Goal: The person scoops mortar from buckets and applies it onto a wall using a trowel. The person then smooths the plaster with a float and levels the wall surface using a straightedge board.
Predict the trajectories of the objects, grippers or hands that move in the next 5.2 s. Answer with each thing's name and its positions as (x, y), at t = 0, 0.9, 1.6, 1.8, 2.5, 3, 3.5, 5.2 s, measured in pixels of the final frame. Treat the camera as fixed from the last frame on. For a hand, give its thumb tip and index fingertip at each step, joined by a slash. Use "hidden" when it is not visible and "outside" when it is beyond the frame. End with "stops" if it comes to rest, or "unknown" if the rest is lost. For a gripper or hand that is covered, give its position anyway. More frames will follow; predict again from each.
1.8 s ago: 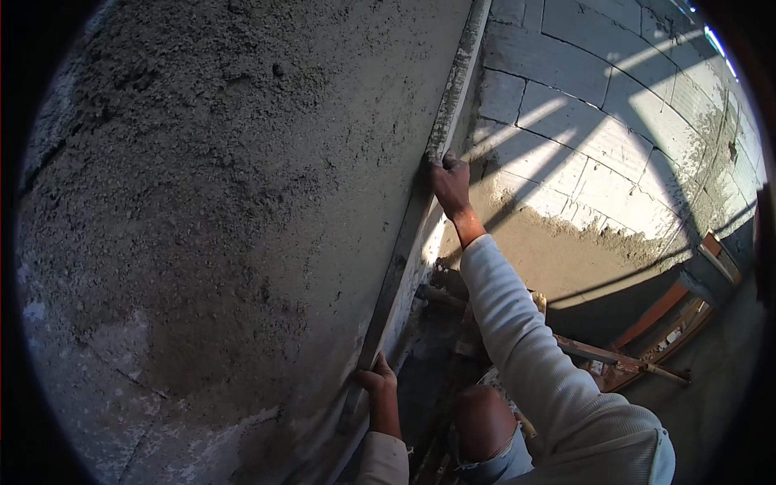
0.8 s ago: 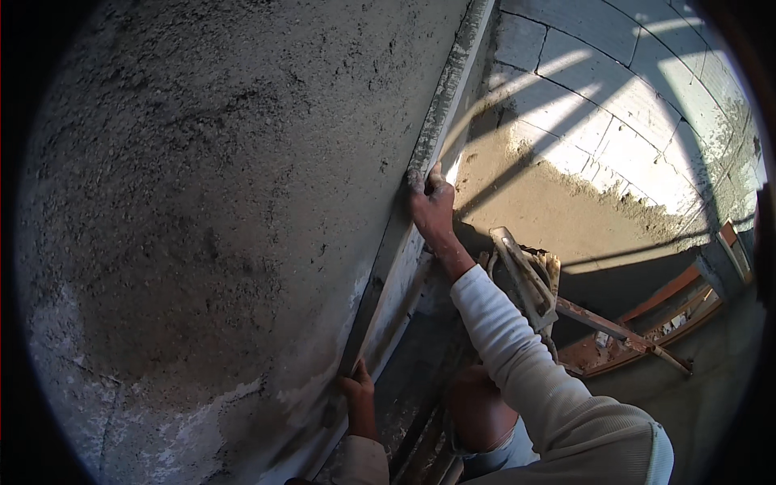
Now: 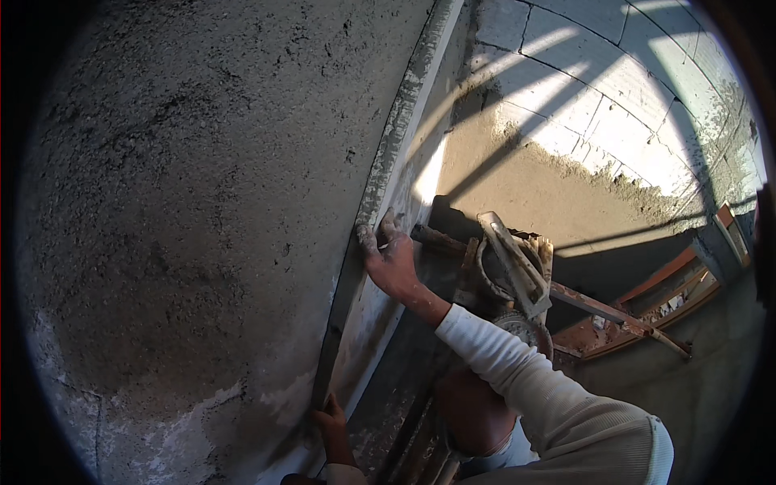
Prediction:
long metal straightedge board: (367, 230) (382, 240) (376, 243) (385, 223) (383, 190) (369, 261) (365, 216) (543, 192)
left hand: (305, 400)/(313, 392) (310, 395)/(316, 389) (313, 402)/(307, 398) (317, 391)/(316, 388) (313, 368)/(320, 354) (318, 383)/(324, 369) (322, 396)/(319, 389) (419, 303)/(427, 301)
right hand: (366, 223)/(380, 213) (379, 231)/(380, 233) (369, 248)/(367, 251) (376, 223)/(374, 225) (389, 123)/(388, 113) (386, 182)/(380, 171) (341, 244)/(349, 222) unknown

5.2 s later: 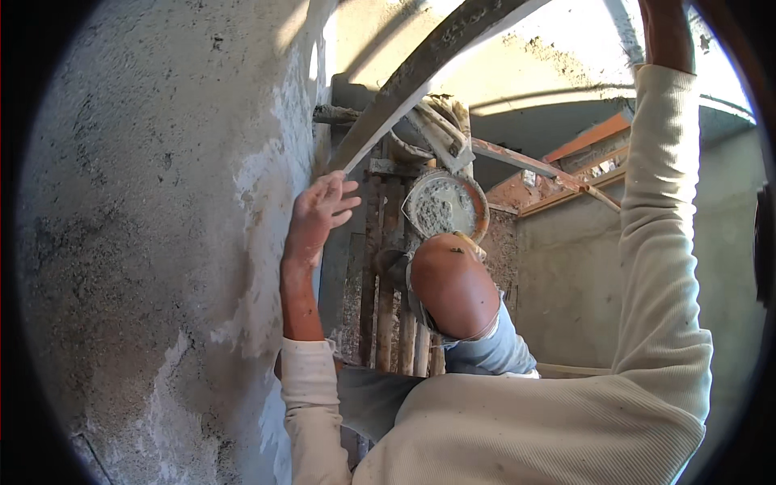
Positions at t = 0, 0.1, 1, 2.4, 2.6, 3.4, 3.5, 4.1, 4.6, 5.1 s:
long metal straightedge board: (451, 42) (462, 45) (554, 76) (518, 56) stops
wooden-handled trowel: (473, 246) (473, 246) (473, 246) (473, 246) (473, 246) (475, 196) (480, 195) (457, 206) (456, 197) (503, 238)
left hand: (332, 175)/(342, 173) (305, 175)/(307, 169) (266, 193)/(264, 183) (271, 205)/(272, 191) (277, 201)/(278, 187) (397, 227)/(385, 218) (413, 223)/(396, 216) (395, 223)/(391, 216) (284, 99)/(253, 95) (277, 56)/(203, 88)

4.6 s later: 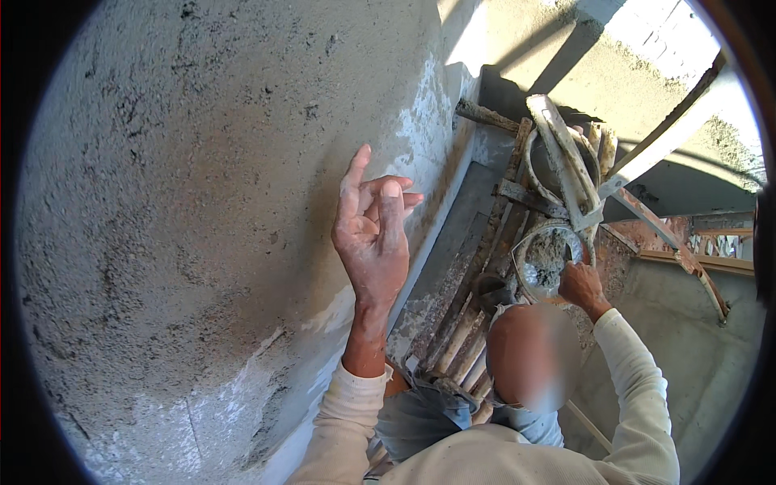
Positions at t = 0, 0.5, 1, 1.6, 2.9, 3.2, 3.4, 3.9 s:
wooden-handled trowel: (569, 253) (591, 315) (599, 340) (550, 280) (566, 286) (563, 267) (571, 271) (634, 197)
left hand: (397, 182)/(370, 152) (386, 141)/(315, 140) (411, 290)/(406, 288) (348, 467)/(343, 462) unknown
right hand: (567, 277)/(572, 278) (593, 341)/(598, 343) (600, 371)/(603, 371) (549, 281)/(546, 296) (564, 293)/(565, 296) (552, 293)/(547, 300) (562, 297)/(559, 302) (594, 277)/(584, 288)

